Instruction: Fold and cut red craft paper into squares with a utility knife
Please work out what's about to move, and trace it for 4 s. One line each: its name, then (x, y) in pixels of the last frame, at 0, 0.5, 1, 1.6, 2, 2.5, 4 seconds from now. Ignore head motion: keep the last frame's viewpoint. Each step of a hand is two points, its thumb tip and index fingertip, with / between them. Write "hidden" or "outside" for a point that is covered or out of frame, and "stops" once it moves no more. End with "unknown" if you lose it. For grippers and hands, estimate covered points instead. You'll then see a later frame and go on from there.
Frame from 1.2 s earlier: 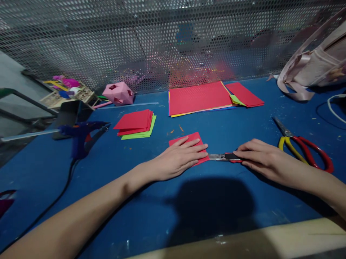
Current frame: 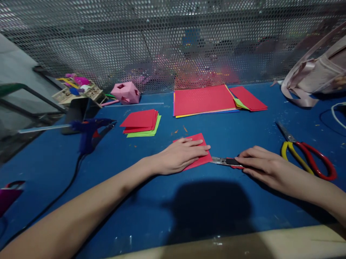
red and black utility knife: (229, 163) (229, 163) (227, 164) (227, 165) (225, 165) (225, 166) (234, 153)
right hand: (246, 170)/(232, 164) (246, 171)/(231, 165) (245, 173)/(228, 165) (244, 175)/(228, 167) (242, 173)/(226, 167) (242, 176)/(226, 169) (249, 162)/(239, 154)

